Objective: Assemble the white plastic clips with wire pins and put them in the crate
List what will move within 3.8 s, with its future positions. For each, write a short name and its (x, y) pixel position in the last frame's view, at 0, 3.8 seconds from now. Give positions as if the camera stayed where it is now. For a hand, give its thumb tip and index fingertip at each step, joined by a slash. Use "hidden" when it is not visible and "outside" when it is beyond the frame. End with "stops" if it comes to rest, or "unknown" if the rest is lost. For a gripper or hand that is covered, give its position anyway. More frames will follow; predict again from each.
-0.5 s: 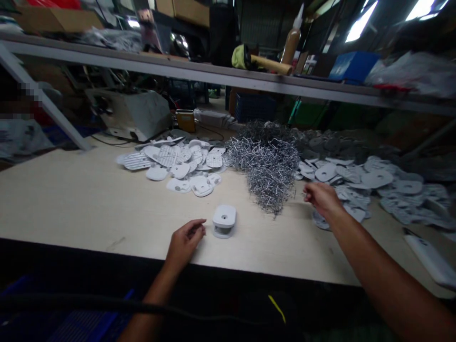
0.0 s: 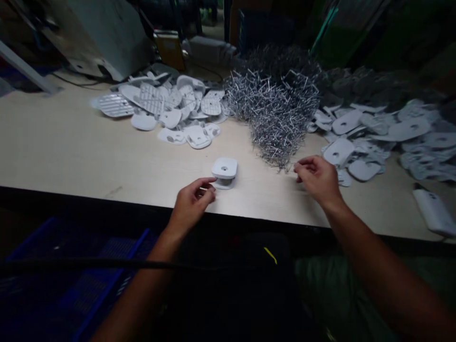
bent wire pin: (291, 173) (250, 171)
white power bank: (435, 211) (414, 202)
left hand: (216, 189)/(216, 179) (161, 174)/(162, 180)
right hand: (295, 165)/(298, 165) (388, 193)/(409, 189)

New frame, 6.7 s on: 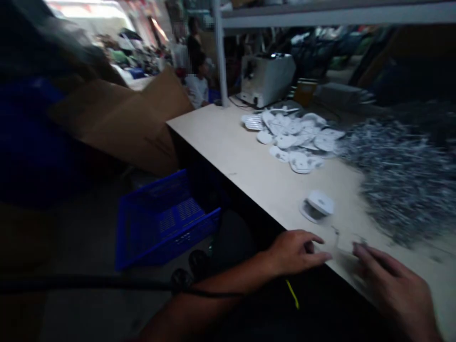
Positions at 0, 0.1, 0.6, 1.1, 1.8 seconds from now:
bent wire pin: (347, 243) (339, 247) (310, 229) (303, 225) (303, 224)
left hand: (340, 265)/(331, 248) (330, 252)/(330, 246) (314, 225)/(311, 229) (308, 218)/(306, 224) (310, 215)/(310, 205)
right hand: (355, 248)/(355, 249) (353, 250)/(351, 248) (329, 230)/(321, 228) (325, 222)/(318, 226) (322, 219)/(321, 225)

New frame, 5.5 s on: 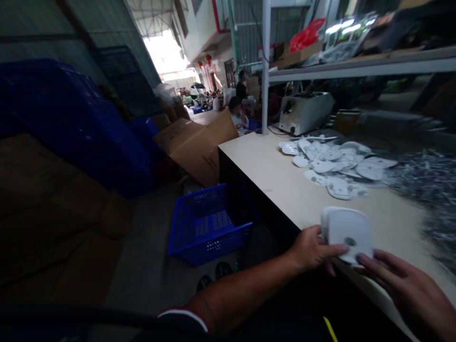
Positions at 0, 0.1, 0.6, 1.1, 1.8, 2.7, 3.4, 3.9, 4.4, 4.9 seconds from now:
assembled white plastic clip: (347, 235) (337, 233) (242, 198) (238, 198) hidden hidden hidden hidden hidden hidden
white clip half with lugs: (341, 189) (341, 189) (341, 189) (341, 189) (349, 188) (309, 179) (304, 178) stops
ribbed white clip half: (374, 168) (374, 168) (374, 168) (374, 168) (374, 168) (374, 168) (354, 172) (366, 181) (340, 201) (325, 208)
left hand: (352, 254)/(342, 239) (337, 246)/(331, 237) (236, 199)/(240, 199) (288, 188)/(283, 185) (365, 193)/(359, 186) (303, 179)/(300, 178) (297, 182)/(296, 185) (296, 181)/(295, 183) (341, 195)/(340, 191) (322, 191)/(335, 199)
right hand: (356, 254)/(351, 249) (350, 251)/(342, 245) (390, 249)/(376, 252) (381, 249)/(371, 249) (385, 245)/(372, 247) (368, 207)/(371, 200) (352, 178)/(348, 169) (364, 183)/(364, 176) (350, 203)/(345, 196) outside

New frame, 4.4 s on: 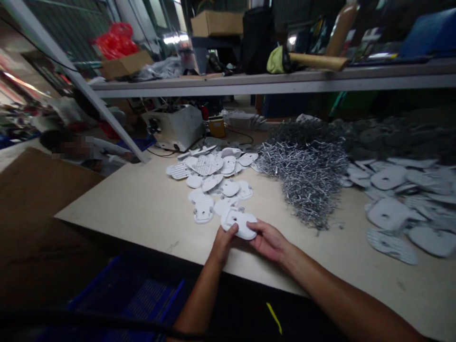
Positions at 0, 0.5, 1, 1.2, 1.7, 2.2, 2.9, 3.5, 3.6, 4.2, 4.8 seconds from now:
ribbed white clip half: (239, 223) (234, 235) (235, 235) (235, 234) (232, 236) (230, 235) (238, 238) (245, 256) (247, 257) (248, 254) (251, 254)
smooth white clip half: (432, 240) (432, 240) (432, 240) (432, 240) (432, 240) (432, 240) (353, 223) (311, 235) (309, 235) (272, 248) (268, 249)
left hand: (236, 225)/(236, 210) (223, 221)/(237, 219) (226, 221)/(240, 219) (227, 222)/(239, 217) (224, 226)/(233, 216) (223, 226)/(229, 217) (232, 225)/(239, 216) (237, 239)/(249, 230) (239, 240)/(251, 232) (241, 237)/(249, 228) (242, 237)/(249, 224)
right hand: (245, 224)/(241, 214) (318, 219)/(319, 207) (297, 204)/(312, 197) (281, 202)/(302, 195) (329, 221)/(337, 203) (374, 217)/(369, 206) (356, 217)/(358, 205) (306, 244)/(310, 217) (305, 247)/(307, 218) (272, 261)/(267, 229) (263, 272)/(268, 228)

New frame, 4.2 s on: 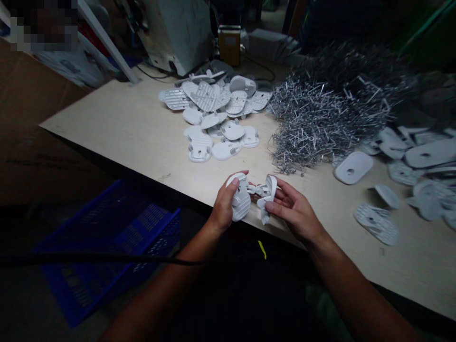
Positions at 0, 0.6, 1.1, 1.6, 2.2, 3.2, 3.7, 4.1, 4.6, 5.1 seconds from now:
ribbed white clip half: (239, 197) (243, 196) (241, 197) (232, 191) (235, 194) (239, 191) (242, 191) stops
smooth white clip half: (269, 195) (264, 194) (258, 196) (246, 191) (241, 183) (244, 180) stops
bent wire pin: hidden hidden hidden hidden hidden hidden hidden (334, 159) (324, 162) (331, 163)
left hand: (236, 178)/(246, 173) (236, 176)/(247, 168) (233, 175)/(247, 174) (223, 174)/(237, 169) (235, 181)/(228, 169) (238, 194)/(235, 172) (239, 194)/(234, 171) (234, 194)/(229, 173) stops
right hand: (265, 206)/(267, 177) (252, 214)/(269, 175) (246, 221)/(266, 177) (235, 218)/(254, 170) (271, 192)/(271, 173) (332, 154)/(323, 163) (336, 150)/(326, 152) (337, 149)/(333, 155) (333, 150)/(331, 158) (341, 154)/(334, 155)

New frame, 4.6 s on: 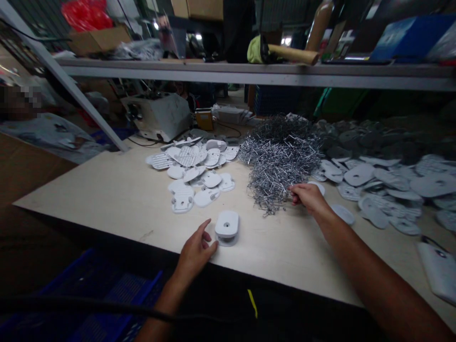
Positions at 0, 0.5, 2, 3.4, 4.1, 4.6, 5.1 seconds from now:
bent wire pin: (286, 195) (292, 195) (292, 192) (286, 212) (283, 227) (278, 228) (278, 235)
left hand: (216, 241)/(210, 220) (216, 241)/(212, 222) (215, 240)/(214, 228) (214, 233)/(209, 230) (211, 233)/(211, 229) (210, 237)/(212, 228) (211, 245)/(210, 230)
right hand: (288, 185)/(291, 191) (295, 188)/(293, 188) (302, 190)/(291, 186) (292, 209)/(287, 208) (291, 222)/(284, 221) (286, 226)/(280, 222) (280, 236)/(280, 231)

